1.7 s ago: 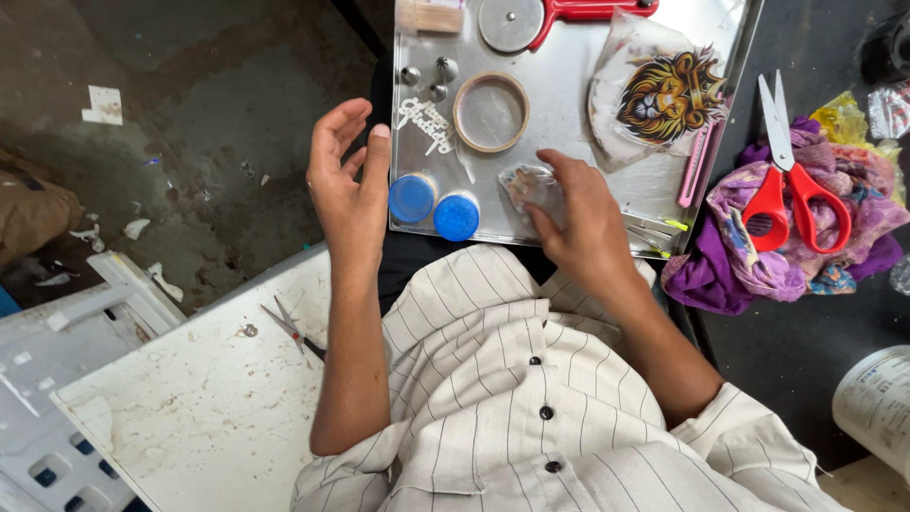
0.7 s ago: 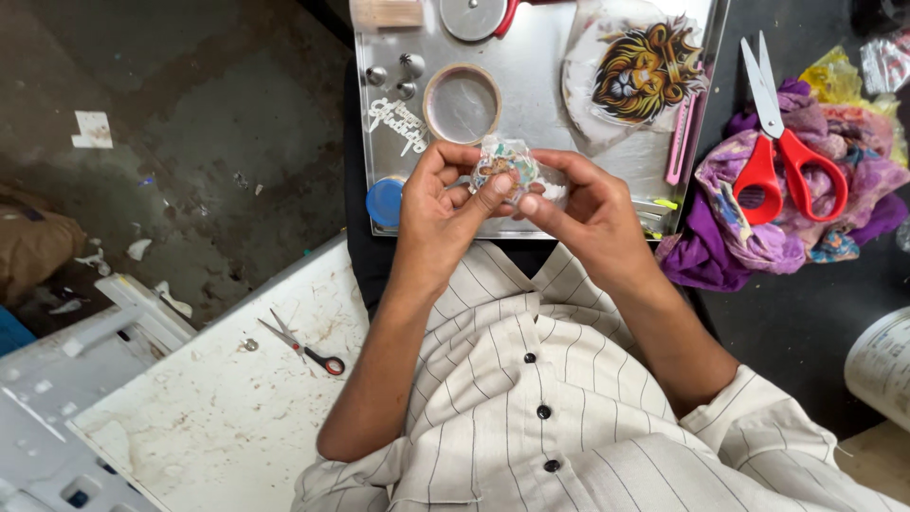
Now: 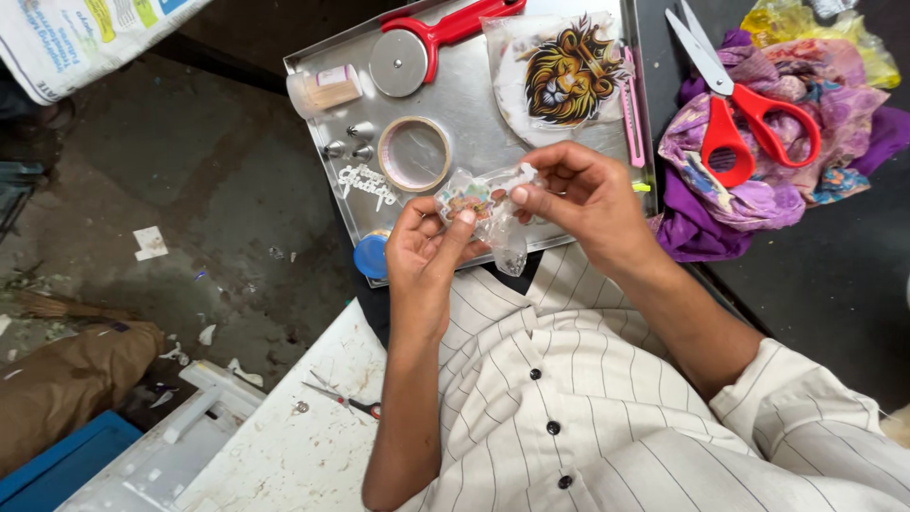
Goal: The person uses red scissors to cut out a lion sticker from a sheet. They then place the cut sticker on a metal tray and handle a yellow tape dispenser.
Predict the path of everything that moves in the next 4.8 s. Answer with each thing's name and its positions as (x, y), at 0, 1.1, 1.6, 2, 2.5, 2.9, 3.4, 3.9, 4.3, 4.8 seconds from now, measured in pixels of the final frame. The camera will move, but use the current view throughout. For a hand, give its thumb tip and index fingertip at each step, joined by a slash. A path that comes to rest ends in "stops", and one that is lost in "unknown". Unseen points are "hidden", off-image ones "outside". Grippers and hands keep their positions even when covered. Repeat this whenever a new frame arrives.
small clear plastic bag of stickers: (485, 209) (458, 198) (495, 193) (541, 12) (593, 0) (608, 1) outside (604, 14) stops
crumpled yellow plastic bag: (813, 28) (813, 28) (813, 28) (813, 28) (813, 28) (813, 28) (813, 28) (813, 28) (803, 27) (850, 34)
red-handled scissors: (731, 100) (731, 100) (731, 100) (731, 100) (731, 100) (731, 100) (731, 100) (739, 105) (763, 110) (768, 152)
purple and pink patterned cloth: (775, 149) (775, 149) (775, 149) (775, 149) (775, 149) (775, 149) (775, 149) (797, 133) (766, 173) (749, 201)
left hand: (468, 214)/(460, 203) (443, 198)/(423, 185) (481, 192)/(461, 173) (535, 27)/outside (583, 39)/outside (590, 43)/outside (598, 39)/outside (418, 78)/(394, 40) (341, 157)/(312, 137) (335, 168)/(316, 148)
right hand: (519, 196)/(517, 168) (564, 207)/(581, 169) (535, 157)/(550, 65) (541, 155)/(566, 85) (571, 136)/(603, 59) (582, 122)/(616, 42) (667, 123)/(708, 73) (747, 144)/(778, 95) (833, 30)/outside (791, 146)/(822, 143)

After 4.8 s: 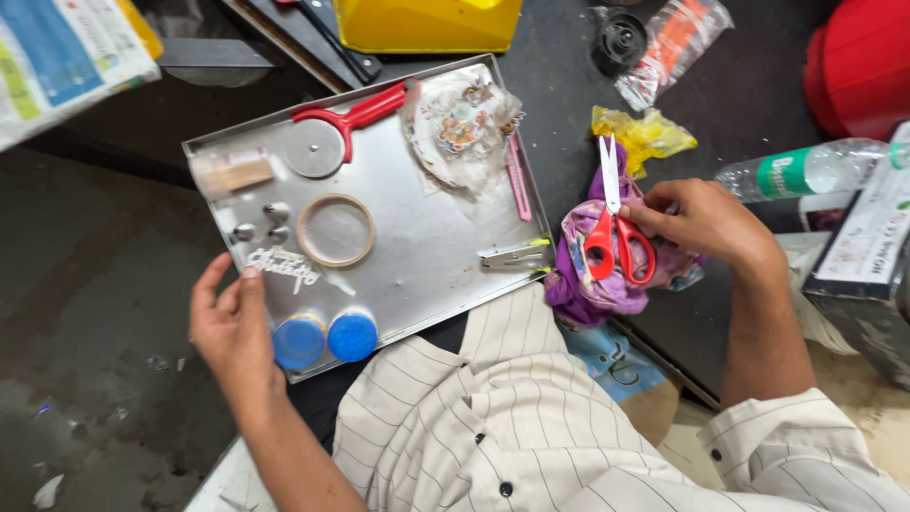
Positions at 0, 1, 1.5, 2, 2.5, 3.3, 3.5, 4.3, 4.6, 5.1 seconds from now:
metal tray with craft supplies: (381, 210) (384, 221) (380, 237) (387, 237) (400, 241) (402, 229) (371, 225) outside outside outside
crumpled yellow plastic bag: (643, 135) (524, 233) (467, 295) stops
red-handled scissors: (614, 218) (742, 202) stops
purple and pink patterned cloth: (611, 256) (653, 254) stops
black plastic tape spool: (619, 41) (619, 41) (619, 41) (619, 58) (605, 139) (598, 141) (625, 144) (683, 139) stops
left hand: (252, 274)/(230, 256) (247, 287)/(239, 273) (246, 288)/(242, 274) (256, 292)/(249, 276) (270, 281)/(269, 269) (284, 323)/(263, 270) (227, 317)/(209, 271) (365, 107)/(430, 90) (389, 147)/(415, 141) (391, 180)/(417, 166)
right hand: (629, 212)/(648, 207) (555, 226)/(554, 213) (559, 197)/(558, 185) (595, 80)/(643, 14) (579, 197)/(650, 73) (572, 144)/(619, 89) (590, 138)/(612, 108) outside outside outside

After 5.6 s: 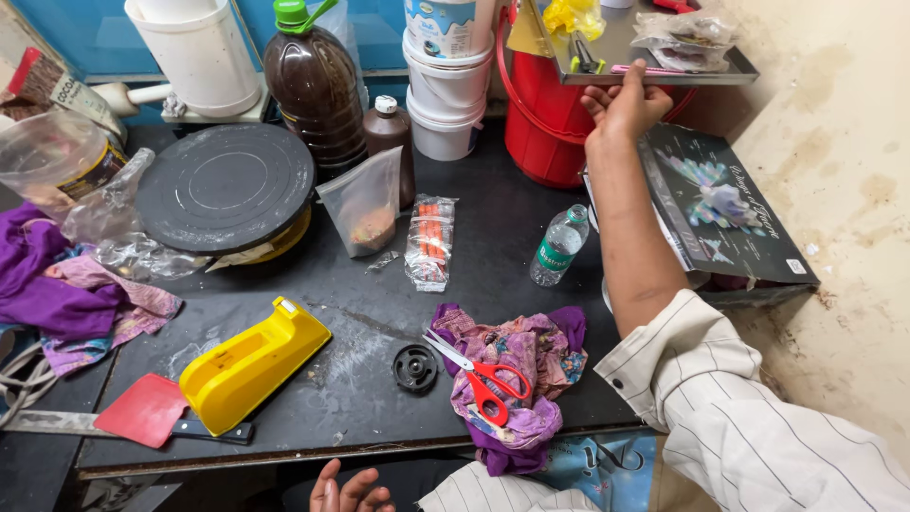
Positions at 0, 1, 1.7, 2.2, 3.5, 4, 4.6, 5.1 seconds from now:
metal tray with craft supplies: (633, 28) (654, 16) (650, 56) (650, 56) hidden hidden hidden hidden
yellow tape dispenser: (255, 366) (255, 366) (255, 366) (255, 366) (226, 444) outside outside outside
left hand: (324, 482)/(335, 453) (349, 466)/(370, 447) (328, 490)/(348, 466) outside/(343, 495) outside outside outside outside
right hand: (645, 48)/(640, 73) (549, 57)/(548, 45) (506, 93)/(509, 81) (493, 86)/(496, 68) (276, 413)/(232, 349) outside outside outside

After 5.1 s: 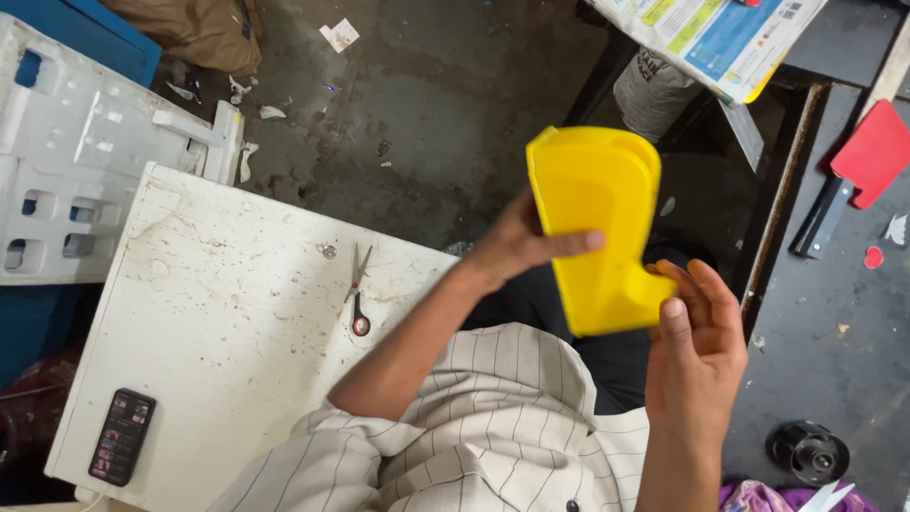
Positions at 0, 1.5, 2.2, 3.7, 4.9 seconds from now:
yellow tape dispenser: (597, 230) (546, 183) (646, 235) (737, 263) (648, 233)
left hand: (595, 244)/(592, 181) (556, 176)/(515, 145) (632, 225)/(618, 185) (643, 222)/(651, 173) (642, 223)/(633, 182)
right hand: (672, 306)/(700, 270) (708, 314)/(720, 290) (614, 325)/(689, 253) (778, 372)/(745, 270) (644, 285)/(679, 270)

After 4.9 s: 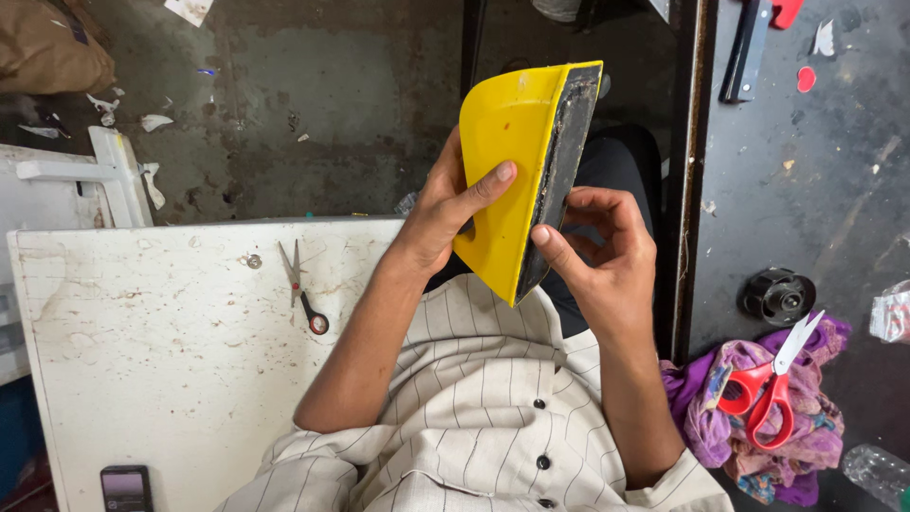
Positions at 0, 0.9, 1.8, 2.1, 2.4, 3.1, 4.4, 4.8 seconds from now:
yellow tape dispenser: (526, 174) (506, 164) (531, 161) (542, 178) (550, 188) (593, 206) (608, 209) (605, 208)
left hand: (508, 172)/(499, 119) (493, 157)/(481, 115) (523, 166)/(505, 119) (547, 193)/(469, 90) (537, 197)/(499, 108) (557, 204)/(541, 130) (563, 230)/(570, 143) (561, 232)/(563, 136)
right hand: (540, 231)/(571, 201) (555, 216)/(553, 218) (540, 226)/(605, 151) (540, 228)/(580, 156) (538, 236)/(585, 172) (571, 228)/(616, 172) (586, 230)/(634, 169) (582, 232)/(625, 171)

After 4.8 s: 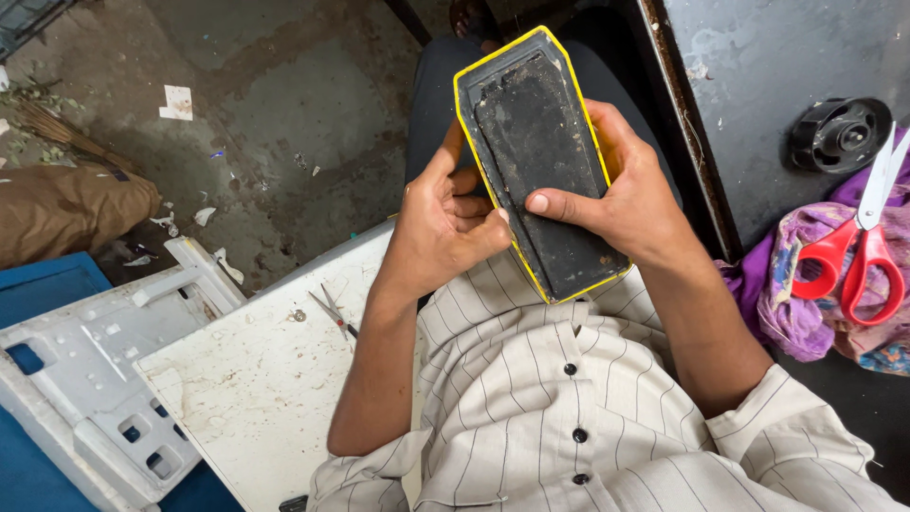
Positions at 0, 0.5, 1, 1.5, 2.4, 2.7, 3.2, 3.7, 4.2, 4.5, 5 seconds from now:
yellow tape dispenser: (543, 165) (546, 161) (541, 172) (504, 191) (342, 283) (348, 280) (343, 285) (344, 286) (353, 283) (358, 282) (333, 282)
left hand: (504, 214)/(470, 107) (504, 209)/(463, 112) (511, 218)/(446, 114) (467, 200)/(476, 134) (372, 271)/(310, 247) (378, 247)/(320, 236) (366, 248)/(311, 253) (365, 247)/(314, 257) (373, 246)/(320, 253) (375, 243)/(322, 252) (355, 245)/(302, 252)
right hand: (526, 203)/(553, 111) (535, 194)/(555, 115) (555, 187)/(555, 119) (528, 199)/(517, 147) (608, 131)/(602, 109) (608, 46)/(620, 8) outside outside outside outside outside

